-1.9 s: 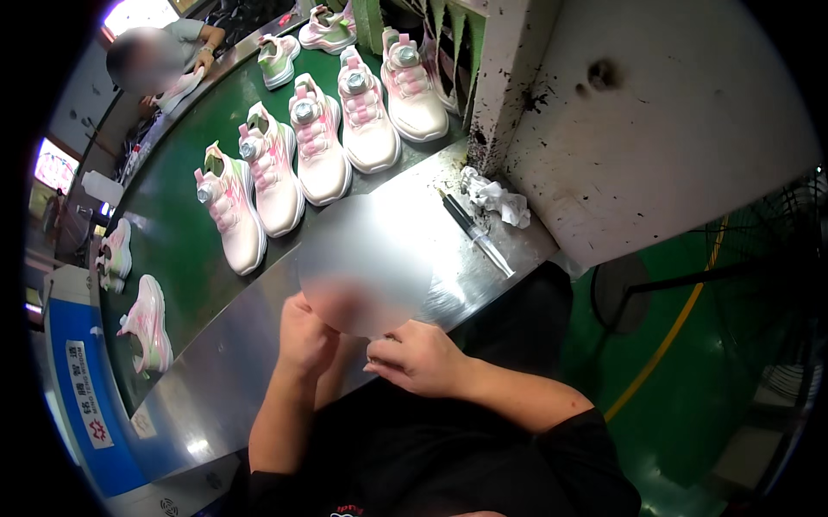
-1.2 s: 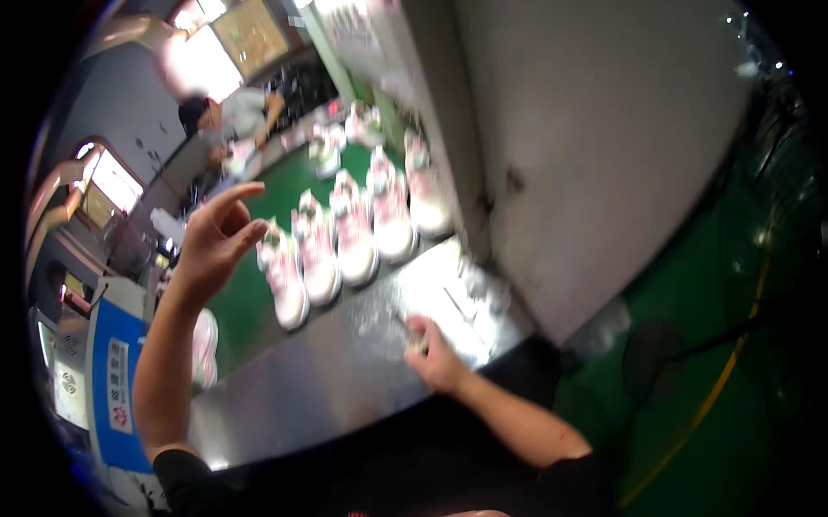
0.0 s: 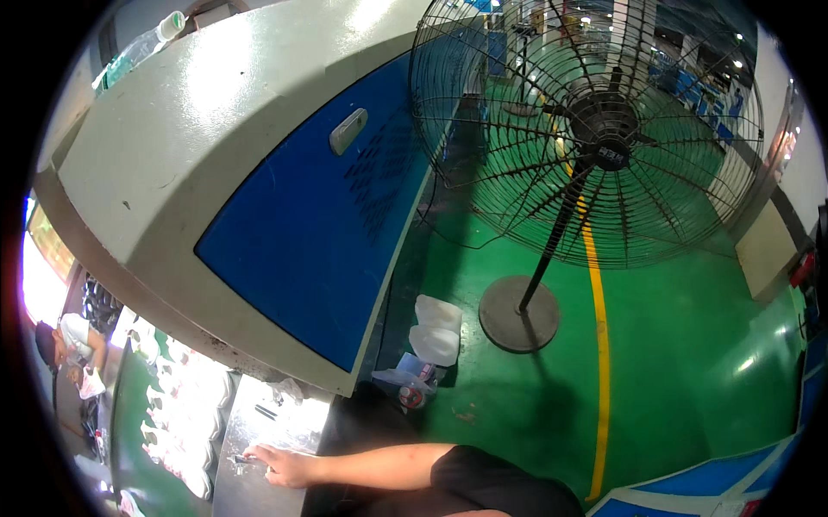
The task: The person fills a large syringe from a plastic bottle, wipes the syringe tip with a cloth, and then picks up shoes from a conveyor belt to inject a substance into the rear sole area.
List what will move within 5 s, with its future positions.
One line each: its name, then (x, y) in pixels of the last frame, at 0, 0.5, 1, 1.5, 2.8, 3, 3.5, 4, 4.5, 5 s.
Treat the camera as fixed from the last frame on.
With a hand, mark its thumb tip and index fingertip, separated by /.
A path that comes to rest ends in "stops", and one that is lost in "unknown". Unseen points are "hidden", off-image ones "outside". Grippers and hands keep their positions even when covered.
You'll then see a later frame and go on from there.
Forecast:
large clear syringe with taped flange: (248, 459) (262, 469) (226, 492) (220, 497) (299, 509) (305, 516) outside outside stops
right hand: (272, 476)/(244, 454) (262, 474)/(265, 465) (231, 495)/(215, 482) (231, 507)/(216, 490) (317, 509)/(307, 500) (317, 516)/(321, 512) outside outside outside/(352, 515) outside

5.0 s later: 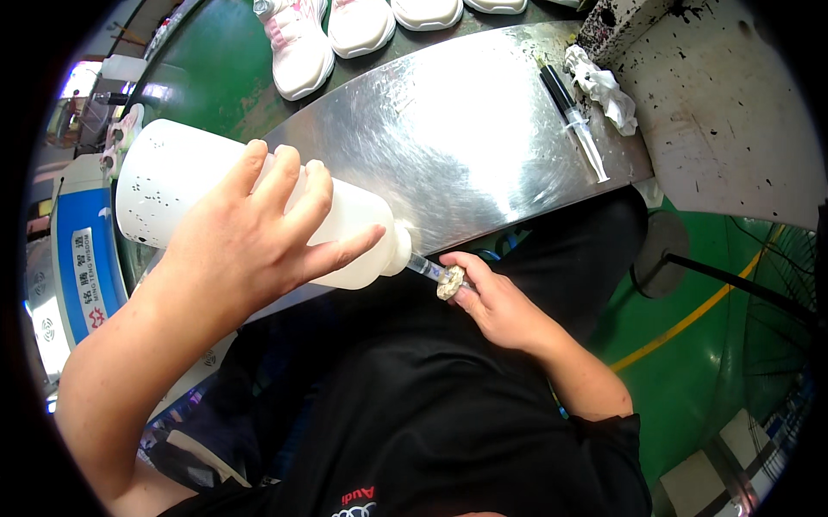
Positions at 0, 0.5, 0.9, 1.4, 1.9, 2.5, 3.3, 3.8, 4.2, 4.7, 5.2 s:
large clear syringe with taped flange: (440, 275) (442, 276) (444, 276) (502, 275) (682, 262) (630, 252) (621, 253) (544, 237) (325, 216) (297, 235) (434, 160)
white plastic bottle: (265, 209) (267, 210) (265, 212) (309, 249) (127, 160) hidden hidden hidden hidden hidden hidden
crumpled white cloth: (603, 90) (603, 90) (603, 90) (603, 90) (603, 90) (603, 90) (603, 90) (603, 90) (603, 90) (605, 83) (507, 204)
left hand: (290, 240)/(389, 227) (295, 240)/(392, 231) (294, 238)/(392, 234) (292, 292)/(296, 219) (185, 260)/(85, 177) unknown
right hand: (455, 293)/(447, 260) (451, 287)/(450, 266) (452, 288)/(464, 295) (531, 293)/(534, 295) (697, 303)/(703, 297) (642, 283)/(637, 273) (632, 281)/(625, 271) (560, 276)/(528, 276) (572, 158)/(569, 144) (621, 84)/(618, 65) (539, 182)/(519, 160)

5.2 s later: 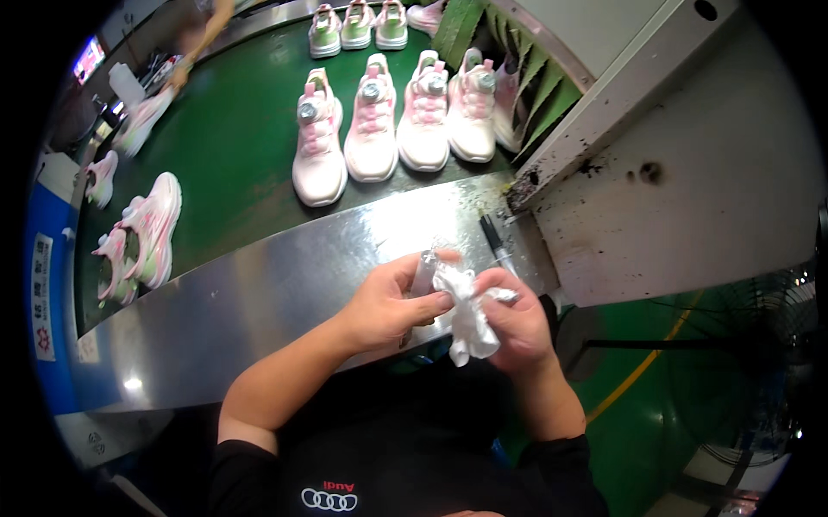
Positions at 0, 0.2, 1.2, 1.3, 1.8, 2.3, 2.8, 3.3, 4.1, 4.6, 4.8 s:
large clear syringe with taped flange: (422, 287) (389, 295) (385, 354) (398, 362) (381, 367) (353, 356) (329, 346) (320, 284) (282, 317) (301, 320) (312, 326)
crumpled white cloth: (468, 314) (438, 322) (437, 313) (435, 315) (399, 342) (415, 358) (414, 333) (421, 286) (521, 239) stops
small syringe needle tip: hidden hidden hidden hidden hidden hidden hidden hidden (382, 241) (370, 290) (364, 307)
left hand: (447, 294)/(452, 273) (419, 300)/(410, 304) (384, 350)/(386, 338) (393, 350)/(404, 350) (390, 345)/(406, 344) (402, 376)/(407, 373) (400, 345)/(396, 333) (398, 293)/(406, 276) (301, 317)/(297, 297) (318, 326)/(315, 301) (329, 331)/(327, 306)
right hand: (486, 300)/(475, 288) (447, 308)/(434, 300) (449, 306)/(442, 305) (449, 308)/(442, 302) (417, 354)/(412, 334) (422, 361)/(425, 356) (427, 332)/(416, 314) (426, 268)/(421, 248) (391, 246)/(389, 243) (377, 287)/(376, 279) (372, 305)/(372, 298)

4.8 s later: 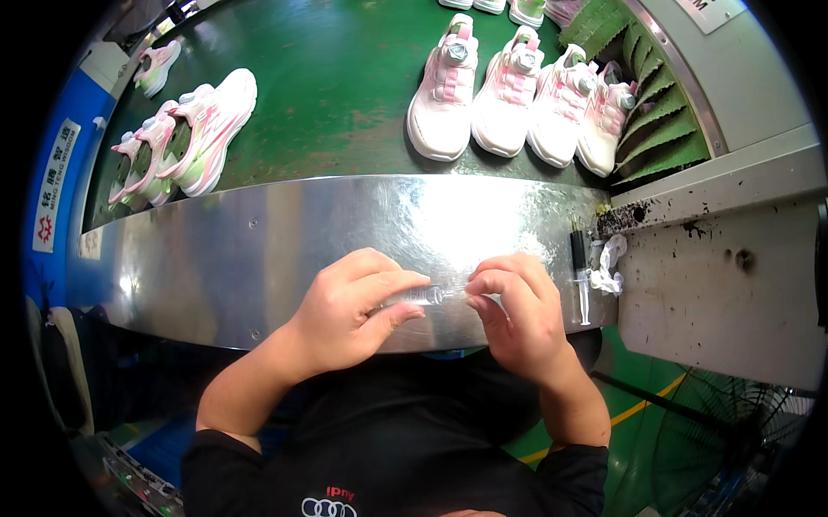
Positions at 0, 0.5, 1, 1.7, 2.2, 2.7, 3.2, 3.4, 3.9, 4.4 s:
large clear syringe with taped flange: (395, 299) (406, 315) (406, 321) (404, 327) (402, 335) (403, 342) (409, 340) (406, 345) (393, 310) (411, 282)
small syringe needle tip: (464, 295) (462, 313) (452, 321) (450, 328) (468, 322) (462, 346) (452, 345) (452, 346) (457, 314) (464, 174)
left hand: (412, 310)/(422, 282) (418, 328)/(423, 300) (411, 334)/(421, 308) (409, 338)/(419, 313) (405, 345)/(415, 321) (407, 351)/(416, 327) (402, 349)/(418, 329) (402, 354)/(413, 330) (414, 324)/(419, 302) (405, 227)/(459, 250)
right hand: (470, 295)/(480, 289) (481, 311)/(468, 309) (457, 319)/(460, 320) (463, 330)/(456, 322) (477, 327)/(473, 320) (473, 349)/(480, 330) (459, 348)/(458, 343) (461, 349)/(463, 339) (486, 317)/(493, 309) (388, 366)/(396, 294)

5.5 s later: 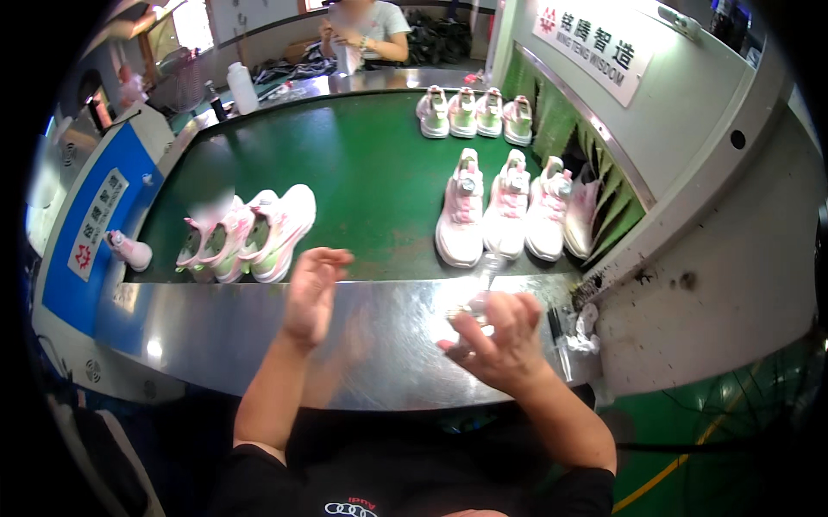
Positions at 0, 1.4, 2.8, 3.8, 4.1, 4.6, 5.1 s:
large clear syringe with taped flange: (474, 310) (548, 297) (550, 310) (550, 311) (544, 316) (533, 373) (530, 378)
pink and white sneaker: (281, 233) (281, 233) (380, 323) (376, 328) (372, 334) (353, 334) (358, 336)
small syringe needle tip: (490, 277) (569, 254) (572, 266) (560, 267) (557, 261) (534, 331) (534, 333)
left hand: (326, 265)/(335, 252) (344, 271)/(339, 246) (361, 298)/(345, 249) (356, 308)/(339, 255) (354, 313)/(337, 260) (332, 317)/(304, 250) (337, 315)/(318, 260)
right hand: (451, 345)/(455, 320) (533, 316)/(524, 309) (534, 323)/(527, 320) (543, 324)/(529, 320) (530, 343)/(527, 327) (513, 431)/(535, 365) (523, 429)/(526, 370)

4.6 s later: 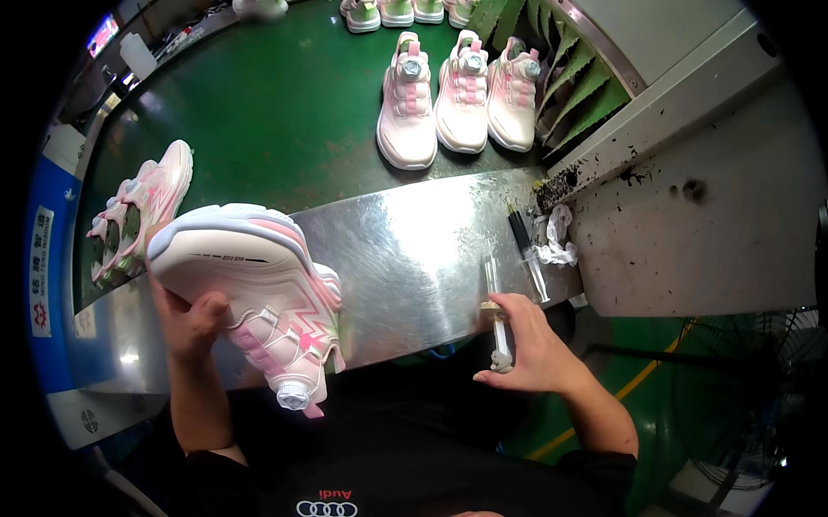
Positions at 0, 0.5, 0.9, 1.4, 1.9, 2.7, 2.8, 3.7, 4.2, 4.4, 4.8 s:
large clear syringe with taped flange: (494, 304) (492, 310) (530, 303) (476, 288) (395, 317) (397, 311) (409, 318) (425, 332) (430, 355) (438, 368) (449, 372)
pink and white sneaker: (265, 297) (266, 297) (334, 262) (340, 300) (349, 315) (333, 311) (327, 311) (298, 288) (301, 284) stops
small syringe needle tip: (488, 249) (489, 252) (490, 255) (385, 238) (315, 275) (320, 264) (328, 266) (358, 285) (368, 313) (377, 327) (389, 330)
left hand: (216, 299)/(177, 220) (227, 290)/(197, 225) (276, 210)/(291, 179) (290, 289)/(292, 221) (310, 321)/(296, 244) (293, 316)/(284, 240) (288, 313)/(280, 236) (239, 254)/(270, 213) (231, 228)/(275, 208) (231, 220)/(273, 204) (231, 215)/(273, 200)
right hand: (481, 377)/(495, 294) (493, 373)/(486, 301) (548, 370)/(534, 297) (594, 318)/(483, 254) (585, 410)/(387, 284) (565, 407)/(399, 283) (573, 412)/(409, 293) (550, 405)/(429, 315) (535, 426)/(432, 339) (541, 438)/(441, 353) (545, 438)/(452, 358)

